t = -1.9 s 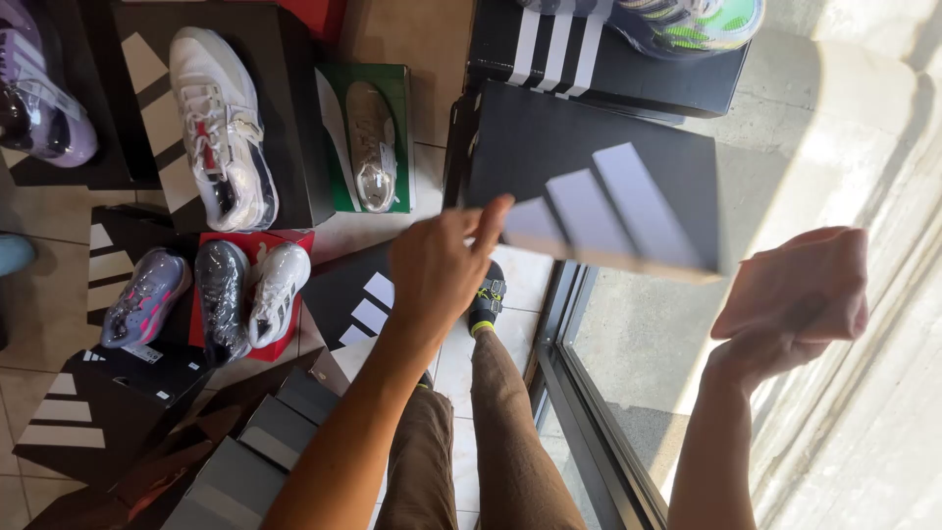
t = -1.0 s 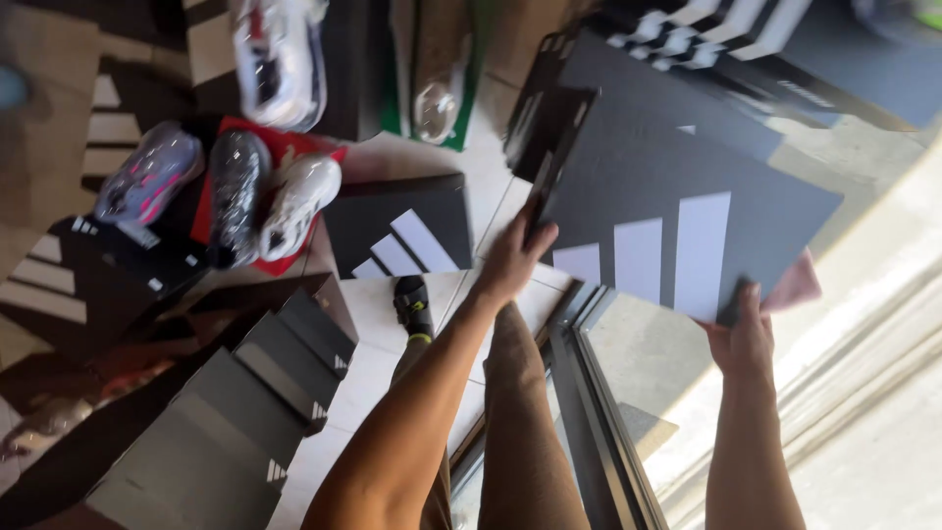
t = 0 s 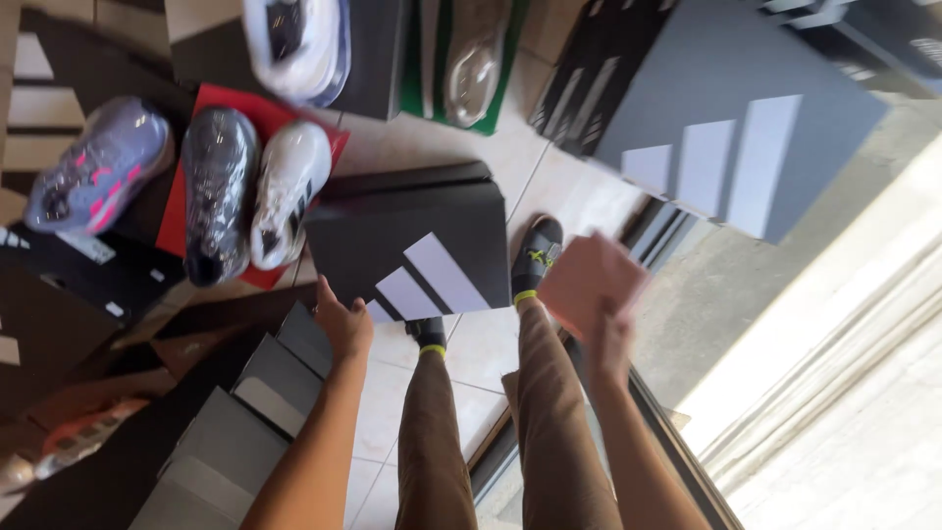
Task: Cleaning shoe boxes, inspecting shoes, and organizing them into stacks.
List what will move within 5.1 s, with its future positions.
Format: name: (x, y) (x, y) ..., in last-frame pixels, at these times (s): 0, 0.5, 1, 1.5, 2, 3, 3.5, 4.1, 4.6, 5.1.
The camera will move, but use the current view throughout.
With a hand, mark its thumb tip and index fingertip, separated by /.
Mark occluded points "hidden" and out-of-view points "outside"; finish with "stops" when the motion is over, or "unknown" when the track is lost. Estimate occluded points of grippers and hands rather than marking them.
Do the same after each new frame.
pink cloth: (592, 284) (646, 92) (724, 64) (773, 95) (772, 138) (690, 365) (546, 313) (743, 200) (774, 263) (599, 371)
black shoe box with slanted-bar logo: (736, 125) (736, 125) (736, 125) (736, 125) (736, 125) (585, 321) (386, 287) (386, 287) (386, 287) hidden
black shoe box with slanted-bar logo: hidden hidden hidden hidden hidden (700, 114) (700, 114) (690, 116) (720, 161) (454, 421)
left hand: (361, 301)/(326, 278) (574, 166)/(579, 123) (586, 155)/(573, 134) (602, 152)/(587, 125) (615, 108)/(584, 109) (489, 369)/(459, 324) (327, 340)/(274, 316) (618, 76)/(576, 85) (629, 205)/(580, 153) outside/(311, 441)
right hand: (609, 303)/(600, 306) (597, 141)/(653, 88) (676, 114)/(743, 65) (708, 130)/(781, 86) (714, 172)/(774, 143) (662, 380)/(662, 361) (542, 327)/(544, 306) (728, 186)/(722, 196) (760, 260)/(731, 252) (572, 394)/(596, 353)

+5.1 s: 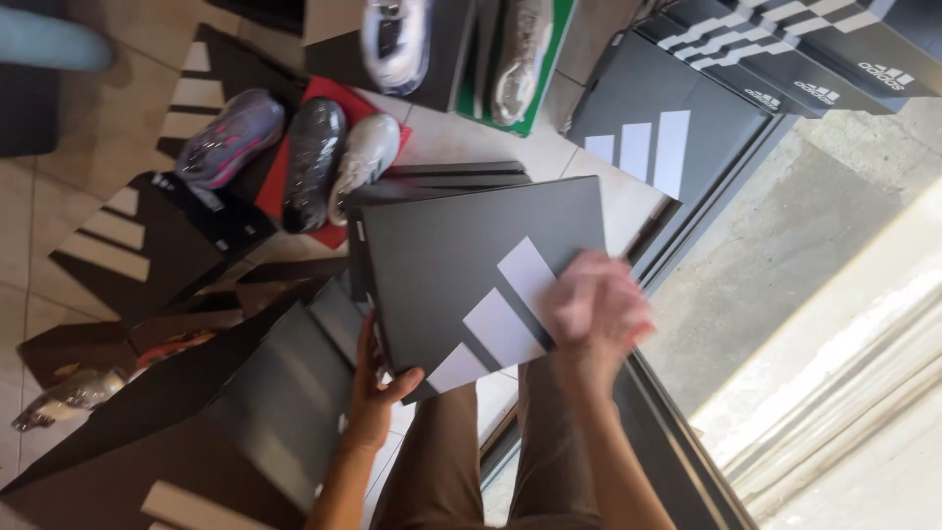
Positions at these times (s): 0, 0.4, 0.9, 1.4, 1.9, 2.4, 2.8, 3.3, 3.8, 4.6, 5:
pink cloth: (595, 299) (493, 311) (412, 265) (311, 340) (486, 322) (520, 307) (539, 292) (607, 505) (626, 481) (692, 443) (688, 441)
black shoe box with slanted-bar logo: (483, 283) (354, 353) (356, 365) (377, 334) (406, 352) (410, 282) (404, 265) (397, 241) stops
left hand: (417, 381)/(378, 312) (323, 463)/(283, 404) (352, 454)/(275, 401) (337, 430)/(267, 375) (330, 463)/(280, 374) (365, 332)/(350, 305) (354, 344)/(349, 312) (306, 467)/(322, 426) (271, 498)/(291, 457) (300, 439)/(310, 419) (393, 372)/(402, 344)
right hand: (573, 318)/(593, 282) (461, 338)/(464, 299) (400, 309)/(406, 274) (349, 366)/(337, 333) (469, 352)/(485, 325) (487, 329)/(522, 299) (516, 317)/(541, 285) outside/(609, 487) (621, 518)/(632, 470) (689, 475)/(695, 428) (684, 467)/(690, 423)

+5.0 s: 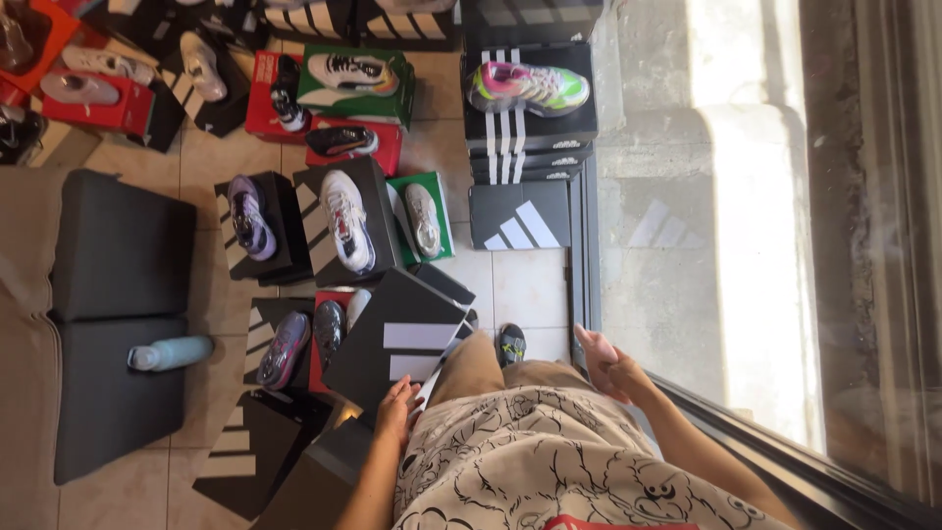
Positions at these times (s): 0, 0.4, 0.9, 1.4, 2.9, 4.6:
pink cloth: (598, 353) (623, 371) (613, 359) (589, 291) (615, 247) (372, 357)
black shoe box with slanted-bar logo: (520, 216) (520, 216) (520, 216) (520, 216) (536, 221) (399, 328)
left hand: (406, 384)/(409, 375) (396, 373)/(399, 367) (409, 363)/(407, 356) (502, 296)/(497, 292) (500, 232)/(470, 222) (379, 403)/(382, 401)
right hand: (602, 367)/(595, 344) (621, 381)/(617, 374) (618, 357)/(624, 345) (596, 289)/(590, 282) (603, 251)/(606, 282) (384, 376)/(365, 345)

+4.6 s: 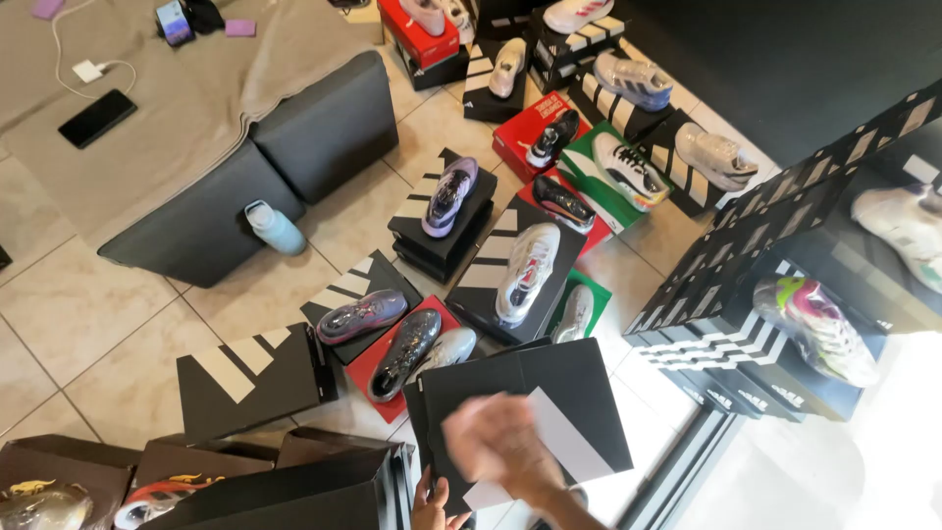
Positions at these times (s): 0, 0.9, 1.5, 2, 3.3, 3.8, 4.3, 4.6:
pink cloth: (486, 434) (509, 431) (599, 443) outside outside (915, 492) (851, 334) outside
black shoe box with slanted-bar logo: (523, 424) (517, 420) (492, 429) (483, 421) stops
green, pink and white sneaker: (817, 328) (817, 328) (817, 328) (817, 328) (817, 328) (828, 324) (845, 347) (838, 350)
left hand: (440, 481)/(431, 474) (435, 484)/(424, 480) (437, 517)/(403, 515) outside (806, 312)/(736, 300) (813, 301)/(758, 274) (829, 337)/(760, 311) (828, 348)/(776, 313)
right hand: (479, 464)/(492, 417) (499, 463)/(514, 434) (595, 471)/(604, 451) outside outside outside/(909, 501) (857, 340)/(847, 337) outside

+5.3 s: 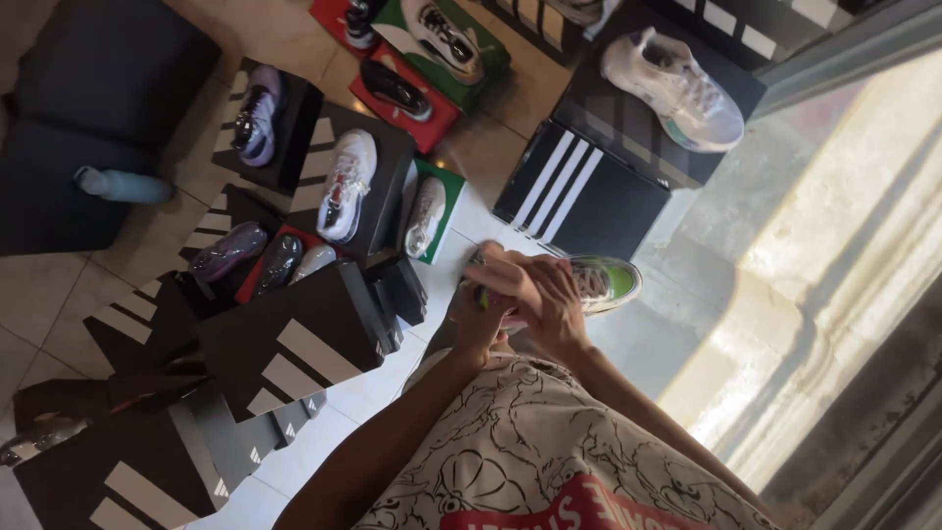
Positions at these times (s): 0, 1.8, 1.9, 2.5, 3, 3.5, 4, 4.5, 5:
pink cloth: (503, 277) (457, 296) (468, 294) (540, 261) (620, 327) (601, 367) (576, 247) (640, 233) (648, 223)
green, pink and white sneaker: (567, 287) (511, 259) (516, 269) (512, 302) (403, 298) (324, 344) (291, 365) stops
left hand: (517, 301)/(481, 285) (465, 311)/(428, 306) (469, 317)/(430, 307) (472, 323)/(437, 302) (342, 339)/(316, 328) (270, 377)/(246, 367) (391, 323)/(387, 307) (506, 206)/(503, 192) (509, 203)/(507, 191)
right hand: (519, 298)/(523, 267) (489, 304)/(489, 268) (477, 311)/(474, 271) (529, 285)/(539, 280) (629, 321)/(623, 331) (615, 362)/(611, 367) (562, 251)/(580, 246) (610, 226)/(640, 220) (612, 230)/(645, 215)

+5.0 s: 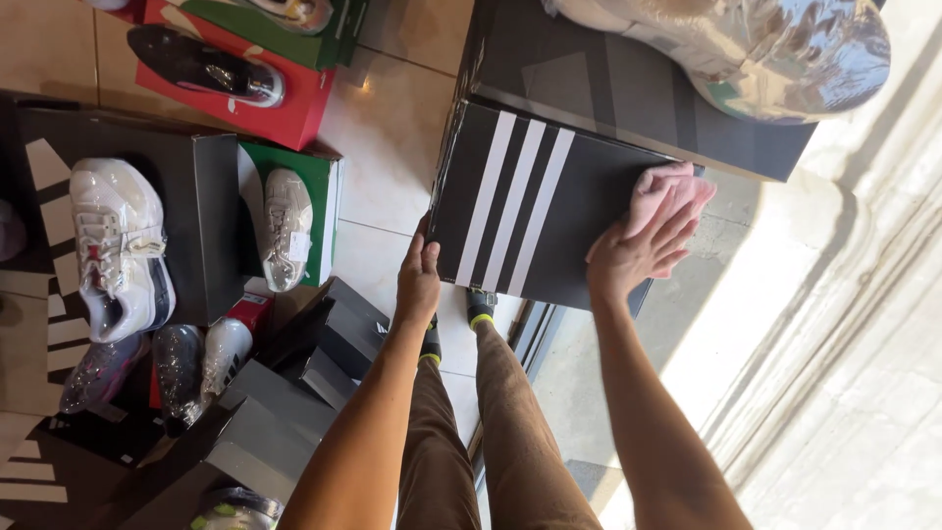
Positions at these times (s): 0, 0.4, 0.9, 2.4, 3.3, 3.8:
pink cloth: (667, 206) (625, 220) (639, 329) (583, 242) (568, 215) (452, 213)
black shoe box with three long stripes: (559, 211) (559, 211) (523, 305) (465, 289) (462, 278) (412, 331)
left hand: (435, 241)/(427, 216) (440, 227)/(430, 209) (432, 313)/(409, 284) (390, 261)/(384, 247) (401, 306)/(384, 302) (403, 242)/(402, 216)
right hand: (608, 224)/(659, 194) (578, 253)/(618, 219) (593, 347)/(617, 308) (544, 258)/(594, 250) (547, 231)/(565, 216) (444, 245)/(450, 213)

